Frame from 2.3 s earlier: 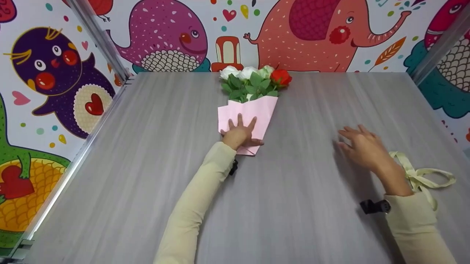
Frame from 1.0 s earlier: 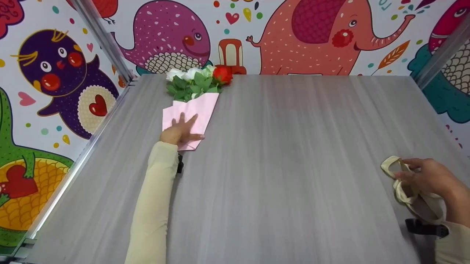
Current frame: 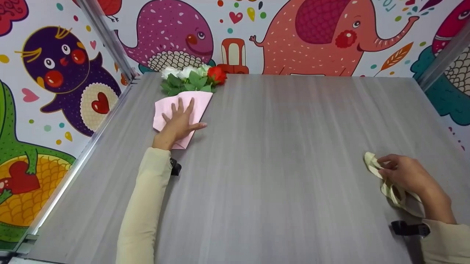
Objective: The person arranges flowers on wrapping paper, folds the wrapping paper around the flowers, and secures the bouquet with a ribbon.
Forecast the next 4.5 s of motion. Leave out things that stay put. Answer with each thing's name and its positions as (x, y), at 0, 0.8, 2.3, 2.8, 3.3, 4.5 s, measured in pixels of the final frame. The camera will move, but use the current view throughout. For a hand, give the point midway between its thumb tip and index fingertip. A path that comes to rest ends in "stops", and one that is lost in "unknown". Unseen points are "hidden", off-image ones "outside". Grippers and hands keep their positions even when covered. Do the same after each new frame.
pale yellow-green ribbon: (389, 187) (321, 163) (293, 151) (293, 155) (294, 157) (289, 149)
left hand: (200, 116) (273, 127) (268, 136) (273, 140) (266, 139) (187, 130)
right hand: (378, 171) (302, 141) (283, 127) (271, 139) (279, 140) (306, 159)

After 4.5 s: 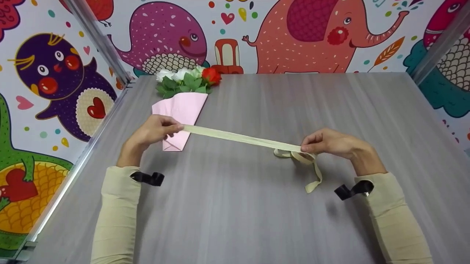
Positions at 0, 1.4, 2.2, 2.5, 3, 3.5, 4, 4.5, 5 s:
pale yellow-green ribbon: (283, 147) (266, 145) (269, 155) (270, 154) (271, 160) (270, 162) (265, 164) stops
left hand: (182, 132) (143, 139) (138, 155) (139, 158) (140, 158) (138, 155) (141, 136) (155, 132) (161, 132)
right hand: (301, 156) (349, 159) (376, 153) (380, 158) (388, 167) (388, 168) (365, 149) (317, 138) (261, 131)

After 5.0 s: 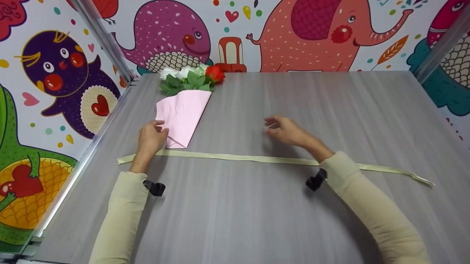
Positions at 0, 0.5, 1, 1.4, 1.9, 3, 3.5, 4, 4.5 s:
rose bouquet in pink wrapping paper: (185, 102) (185, 103) (185, 102) (185, 102) (186, 102) (192, 105) (197, 102) (208, 77) hidden
left hand: (165, 129) (170, 123) (173, 127) (177, 129) (181, 131) (183, 122) (192, 122) (205, 105) unknown
right hand: (266, 129) (225, 131) (204, 129) (194, 126) (191, 125) (197, 131) (204, 127) (222, 112) unknown

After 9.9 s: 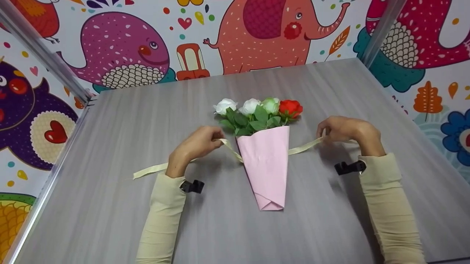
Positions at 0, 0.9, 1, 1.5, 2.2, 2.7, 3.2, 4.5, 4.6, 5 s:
pale yellow-green ribbon: (240, 158) (241, 157) (242, 157) (243, 153) (249, 147) (263, 141) (261, 140) (264, 135) (264, 134) (264, 130)
left hand: (224, 147) (223, 135) (220, 133) (237, 136) (255, 138) (257, 145) (254, 148) (255, 145) (253, 142) (248, 139)
right hand: (321, 146) (323, 131) (324, 129) (302, 126) (265, 137) (261, 140) (258, 138) (271, 135) (273, 133) (278, 126)

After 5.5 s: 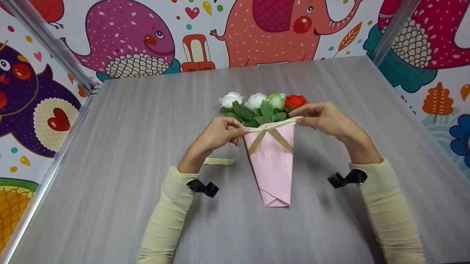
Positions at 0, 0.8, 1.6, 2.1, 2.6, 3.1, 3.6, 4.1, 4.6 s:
rose bouquet in pink wrapping paper: (269, 139) (264, 131) stops
pale yellow-green ribbon: (267, 128) (262, 141) stops
left hand: (247, 136) (204, 149) (185, 148) (189, 150) (213, 138) (239, 143) (241, 148) (243, 140) (251, 139)
right hand: (293, 122) (321, 139) (330, 141) (325, 141) (308, 134) (286, 142) (290, 142) (299, 150) (305, 142)

